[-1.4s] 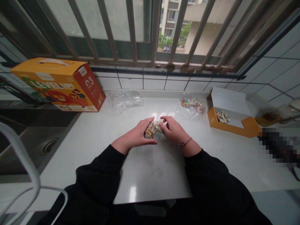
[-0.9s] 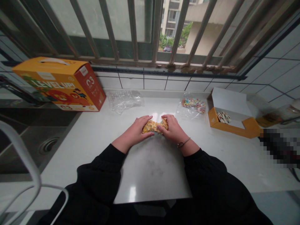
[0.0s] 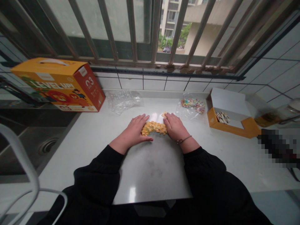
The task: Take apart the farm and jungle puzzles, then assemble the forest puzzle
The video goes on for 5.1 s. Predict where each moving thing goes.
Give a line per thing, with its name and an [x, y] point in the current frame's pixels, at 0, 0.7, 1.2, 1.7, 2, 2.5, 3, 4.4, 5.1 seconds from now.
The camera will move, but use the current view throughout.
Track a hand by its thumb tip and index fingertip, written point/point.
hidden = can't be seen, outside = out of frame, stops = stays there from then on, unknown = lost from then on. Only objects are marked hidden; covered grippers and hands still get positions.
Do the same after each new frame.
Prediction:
pile of jigsaw puzzle pieces: [154, 128] [159, 129] [161, 129] [161, 129] [162, 129] [161, 130] [159, 129] [150, 124] [150, 123]
single yellow-backed puzzle piece: [165, 115] [170, 118] [172, 115] [169, 120] [176, 125] hidden hidden hidden hidden
left hand: [152, 140]/[150, 117] [152, 139]/[151, 120] [152, 138]/[150, 120] [152, 138]/[150, 121] [152, 142]/[151, 120] [153, 136]/[157, 123] [154, 136]/[157, 123] unknown
right hand: [163, 120]/[163, 117] [169, 120]/[171, 114] [173, 113]/[176, 111] [172, 117]/[175, 114] [177, 121]/[180, 118] [174, 127]/[172, 129] [162, 136]/[165, 124] [147, 132]/[149, 118] [149, 129]/[154, 123]

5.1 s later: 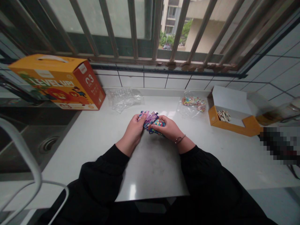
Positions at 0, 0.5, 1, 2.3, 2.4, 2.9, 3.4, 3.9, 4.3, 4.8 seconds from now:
pile of jigsaw puzzle pieces: [151, 121] [152, 129] [151, 130] [156, 122] stops
left hand: [147, 113]/[146, 116] [145, 118]/[141, 114] [154, 133]/[155, 120] [149, 127]/[143, 115] [153, 131]/[151, 118] [151, 129]/[149, 118] [148, 127]/[144, 116] [148, 126]/[141, 115] [142, 124]/[133, 115] [141, 130]/[138, 119]
right hand: [150, 127]/[154, 121] [162, 120]/[161, 118] [154, 125]/[155, 116] [158, 124]/[161, 115] [156, 126]/[156, 117] [156, 127]/[157, 116] [162, 123]/[162, 115] [160, 125]/[163, 115] [161, 128]/[162, 118] [155, 134]/[155, 123]

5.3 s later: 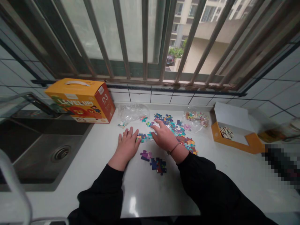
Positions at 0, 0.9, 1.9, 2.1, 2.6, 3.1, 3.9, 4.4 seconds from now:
pile of jigsaw puzzle pieces: [162, 134] [156, 136] [159, 143] [159, 144] [158, 143] [158, 144] [161, 144] [161, 144]
left hand: [140, 139]/[138, 131] [139, 136]/[140, 129] [152, 141]/[154, 134] [149, 138]/[148, 131] [149, 139]/[147, 130] [149, 139]/[147, 130] [159, 148]/[161, 138] [159, 147]/[161, 138]
right hand: [153, 133]/[150, 127] [155, 117]/[157, 112] [163, 136]/[163, 126] [172, 128]/[177, 123] [176, 130]/[178, 129] [177, 130]/[182, 124] [168, 132]/[170, 127] [172, 130]/[173, 131]

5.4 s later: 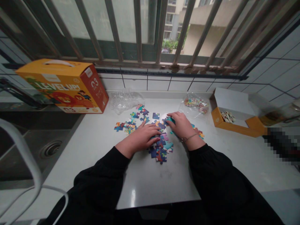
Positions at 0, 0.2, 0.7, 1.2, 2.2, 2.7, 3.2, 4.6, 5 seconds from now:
left hand: [159, 139]/[162, 137] [161, 141]/[165, 138] [157, 138]/[157, 125] [161, 149]/[161, 134] [146, 160]/[148, 144] [166, 176]/[168, 156] [154, 167]/[157, 153] [182, 148]/[179, 137] [185, 149]/[183, 139]
right hand: [168, 121]/[167, 117] [169, 119]/[166, 116] [165, 126]/[164, 121] [160, 160]/[158, 143] [162, 162]/[166, 143] [181, 153]/[181, 138] [179, 175]/[176, 158] [188, 141]/[187, 131] [188, 136]/[188, 126]

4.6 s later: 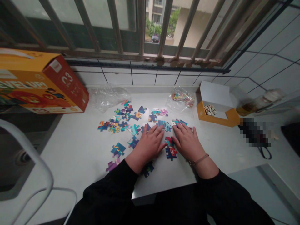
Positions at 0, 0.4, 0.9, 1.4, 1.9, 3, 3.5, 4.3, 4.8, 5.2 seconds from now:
pile of jigsaw puzzle pieces: [143, 129] [143, 129] [144, 130] [145, 130] [144, 129] [144, 132] [147, 135] [148, 133] [149, 133] [148, 139]
left hand: [167, 143]/[165, 132] [170, 143]/[169, 134] [168, 145]/[168, 133] [172, 149]/[170, 132] [169, 150]/[167, 129] [166, 147]/[163, 130] [122, 135]/[117, 123] [114, 138]/[113, 128] [118, 138]/[114, 127] [107, 133]/[111, 133]
right hand: [173, 135]/[173, 126] [174, 131]/[174, 120] [186, 134]/[190, 125] [181, 145]/[184, 131] [169, 140]/[170, 127] [191, 140]/[198, 130] [134, 175]/[136, 153] [142, 166]/[144, 149] [141, 166]/[143, 150] [145, 173]/[146, 174]

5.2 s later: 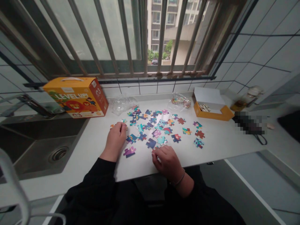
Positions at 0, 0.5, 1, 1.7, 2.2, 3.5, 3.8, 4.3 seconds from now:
left hand: [125, 126]/[126, 127] [128, 127]/[126, 135] [129, 127]/[126, 136] [129, 127]/[126, 136] [130, 128]/[126, 136] stops
right hand: [154, 154]/[155, 157] [154, 159]/[160, 167] stops

